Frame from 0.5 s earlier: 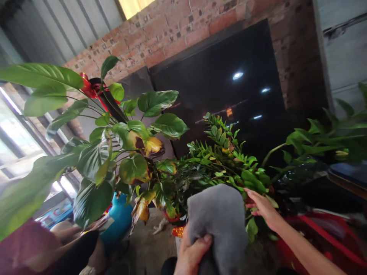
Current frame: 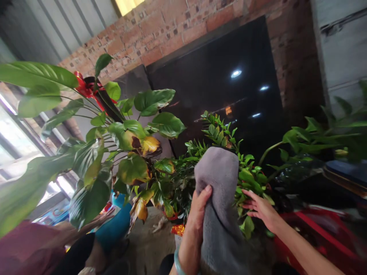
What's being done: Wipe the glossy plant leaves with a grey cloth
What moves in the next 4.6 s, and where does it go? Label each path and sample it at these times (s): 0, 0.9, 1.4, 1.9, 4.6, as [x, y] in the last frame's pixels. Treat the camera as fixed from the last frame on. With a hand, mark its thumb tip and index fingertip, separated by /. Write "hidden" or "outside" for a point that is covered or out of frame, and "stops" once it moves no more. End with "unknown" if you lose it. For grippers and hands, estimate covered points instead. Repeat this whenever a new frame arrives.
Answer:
grey cloth: [219, 206] [217, 211] [199, 225] [199, 230] [196, 236]
left hand: [211, 188]/[214, 185] [214, 192]/[215, 186] [197, 210]/[200, 204] [196, 219]/[199, 212] [193, 231]/[195, 229]
right hand: [247, 192]/[240, 192] [252, 194]/[245, 195] [254, 197]/[249, 196] [256, 200]/[250, 196] [215, 201]/[222, 202]

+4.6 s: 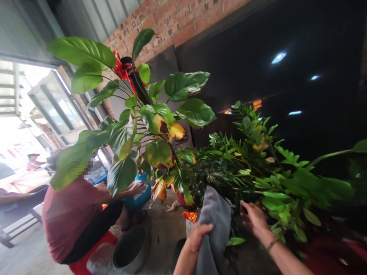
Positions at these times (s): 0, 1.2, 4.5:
grey cloth: [214, 229] [224, 230] [201, 245]
left hand: [212, 224]/[213, 222] [218, 222]/[222, 215] [190, 218]/[192, 214]
right hand: [238, 200]/[245, 203] [237, 227]/[243, 236] [241, 230]/[245, 235]

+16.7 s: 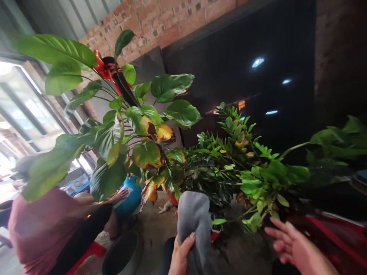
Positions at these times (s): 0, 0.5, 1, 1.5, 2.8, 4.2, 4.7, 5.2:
grey cloth: [195, 229] [251, 221] [206, 214] [206, 193] [218, 230] [189, 197] [180, 199] [176, 183]
left hand: [194, 230]/[191, 229] [249, 229]/[246, 215] [208, 198]/[208, 194] [207, 183]/[205, 178] [219, 229]/[218, 220] [187, 184]/[185, 184] [179, 185]/[177, 185] [178, 175]/[175, 171]
right hand: [279, 222]/[269, 223] [251, 224]/[257, 225] [257, 229]/[262, 228] [262, 231]/[264, 235] [243, 193]/[246, 192] [244, 198]/[246, 195] stops

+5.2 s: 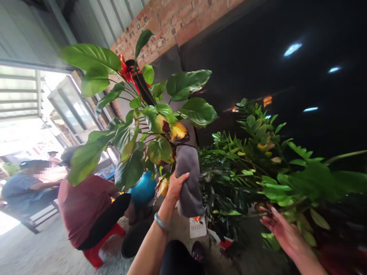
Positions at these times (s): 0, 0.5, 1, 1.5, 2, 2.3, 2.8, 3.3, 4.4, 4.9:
grey cloth: [189, 182] [181, 195] [196, 229] [216, 209] [232, 228] [225, 196] [222, 200] [220, 193] [192, 204] [209, 204]
left hand: [191, 174]/[188, 170] [181, 181]/[179, 176] [198, 211]/[199, 206] [218, 191]/[217, 186] [237, 214]/[238, 206] [226, 187]/[225, 181] [223, 191]/[222, 183] [221, 183]/[219, 177] [191, 189]/[190, 191] [210, 193]/[208, 190]

